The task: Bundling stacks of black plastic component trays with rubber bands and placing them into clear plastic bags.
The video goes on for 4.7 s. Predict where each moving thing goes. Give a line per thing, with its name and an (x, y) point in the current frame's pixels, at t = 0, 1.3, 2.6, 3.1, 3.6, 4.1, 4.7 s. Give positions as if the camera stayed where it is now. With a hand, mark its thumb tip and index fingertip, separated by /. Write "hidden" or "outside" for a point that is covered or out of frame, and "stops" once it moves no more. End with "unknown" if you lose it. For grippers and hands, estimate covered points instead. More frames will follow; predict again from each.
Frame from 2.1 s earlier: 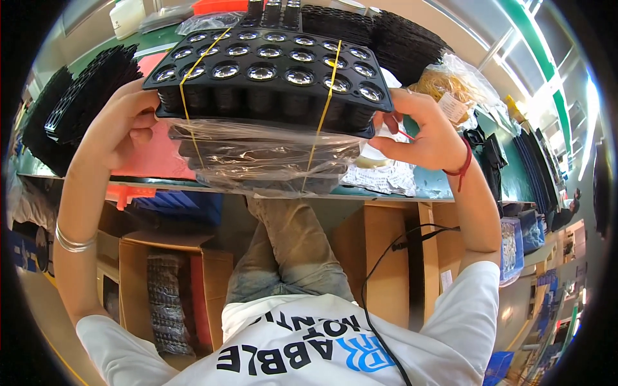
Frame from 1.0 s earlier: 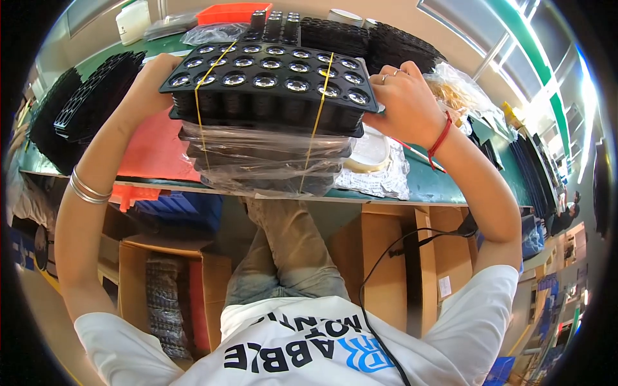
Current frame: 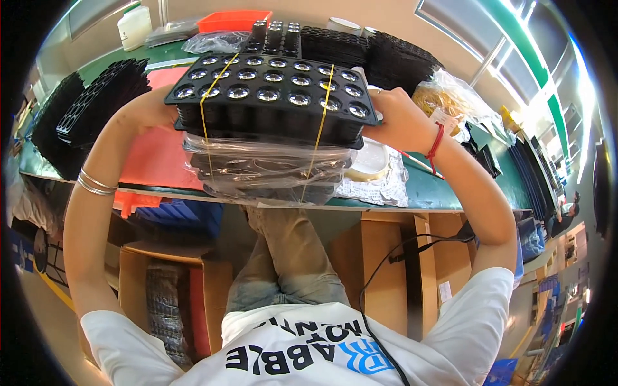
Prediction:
left hand: (171, 121)/(190, 96) (173, 114)/(191, 94) (206, 101)/(220, 78) (208, 74)/(211, 69) (212, 82)/(219, 75) (211, 82)/(222, 77) (205, 85)/(219, 78)
right hand: (358, 126)/(349, 107) (350, 128)/(340, 113) (373, 131)/(355, 122) (364, 130)/(356, 116) (374, 136)/(364, 121) (356, 136)/(345, 114) (356, 105)/(334, 95)

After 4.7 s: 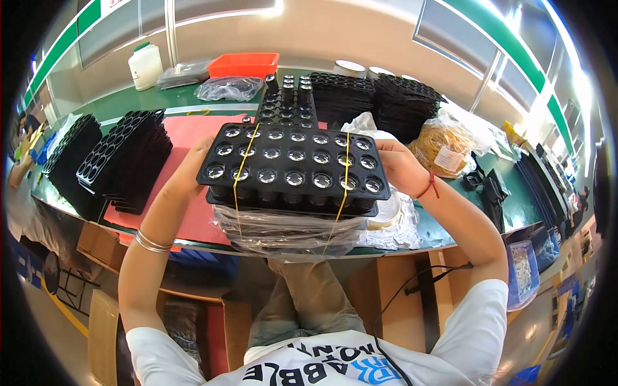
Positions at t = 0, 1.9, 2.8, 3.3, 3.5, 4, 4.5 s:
left hand: (229, 145)/(241, 137) (235, 133)/(242, 131) (245, 128)/(253, 126) (252, 131)/(261, 131) (255, 134)/(264, 134) (223, 147)/(236, 147) (218, 128)/(232, 135)

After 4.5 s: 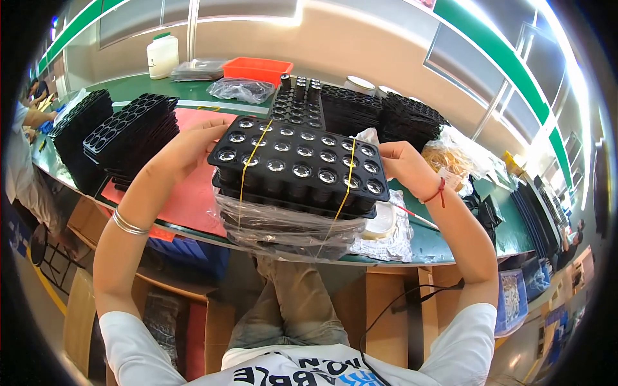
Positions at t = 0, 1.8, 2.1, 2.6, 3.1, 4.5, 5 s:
banded stack of black trays with shiny parts: (295, 183) (295, 183) (295, 183) (295, 183) (295, 183) (286, 181) (283, 171)
clear plastic bag with white label: (288, 227) (290, 187) (291, 186) (284, 174) (301, 176) (295, 146) (291, 132)
left hand: (229, 122)/(241, 131) (240, 97)/(241, 120) (242, 94)/(253, 113) (224, 80)/(222, 103) (221, 115)/(241, 111) (224, 6)/(224, 33) outside/(221, 21)
right hand: (370, 158)/(360, 162) (417, 203)/(427, 193) (423, 188)/(432, 193) (434, 156)/(441, 157) (395, 156)/(384, 128) (410, 57)/(393, 68) (406, 35)/(396, 40)

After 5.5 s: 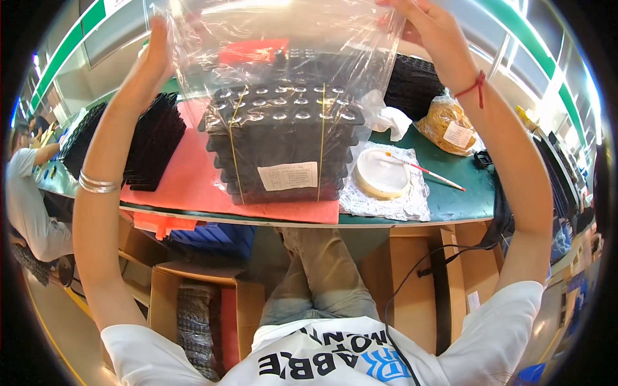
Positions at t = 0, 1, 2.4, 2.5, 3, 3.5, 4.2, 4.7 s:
clear plastic bag with white label: (282, 102) (279, 107) (282, 142) (284, 138) (295, 135) (291, 135) stops
left hand: (164, 21)/(189, 24) (204, 66)/(220, 84) (261, 138)/(270, 86) (255, 139)/(266, 86) stops
right hand: (393, 1)/(379, 4) (349, 50)/(340, 71) (294, 116)/(291, 95) (298, 99)/(295, 92) (377, 95)/(372, 85) (485, 122)/(480, 118) (488, 122)/(489, 110) (492, 125)/(491, 125)

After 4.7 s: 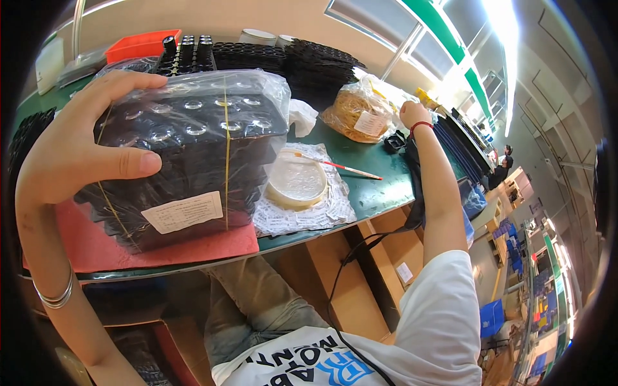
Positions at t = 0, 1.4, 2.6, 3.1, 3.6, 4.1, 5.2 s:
clear plastic bag with white label: (183, 155) (169, 155) stops
yellow rubber band: hidden (133, 50) (180, 134) (170, 111) (166, 108) (165, 114) (167, 119)
left hand: (146, 167)/(151, 86) (75, 31)/(94, 32) (55, 167)/(65, 125) (46, 167)/(75, 107) (74, 143)/(79, 116) (74, 186)/(82, 160) (101, 212)/(98, 185)
right hand: (404, 112)/(403, 112) (243, 80)/(227, 73) (331, 118)/(344, 138) (299, 91)/(305, 112) (291, 104)/(289, 121) (290, 108)/(283, 127) (289, 142)/(287, 165)

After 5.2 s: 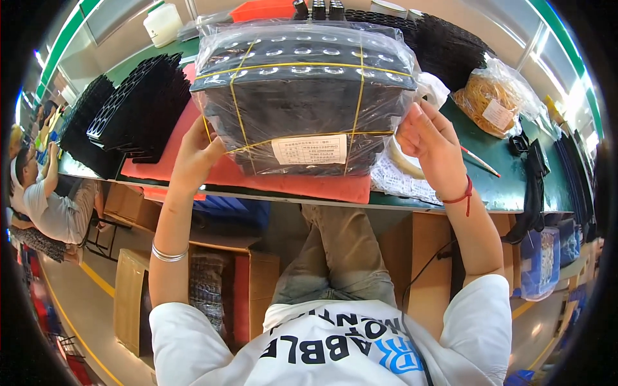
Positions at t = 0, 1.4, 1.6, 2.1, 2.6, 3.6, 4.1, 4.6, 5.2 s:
yellow rubber band: (303, 66) (306, 67) (302, 168) (299, 171) (286, 183) (293, 63) (300, 62) (307, 63) (296, 64)
left hand: (224, 135)/(226, 115) (231, 146)/(231, 131) (237, 155)/(234, 140) (234, 160)/(233, 145) (220, 162)/(202, 140) (202, 96)/(207, 80) (230, 133)/(232, 115) (233, 135)/(233, 121) (199, 119)/(202, 104)
right hand: (416, 104)/(412, 126) (388, 157)/(392, 147) (374, 170)/(383, 161) (364, 192)/(369, 181) (357, 195)/(354, 190) (419, 66)/(431, 82) (423, 87)/(421, 90) (421, 93)/(419, 109) (402, 90)/(397, 105)

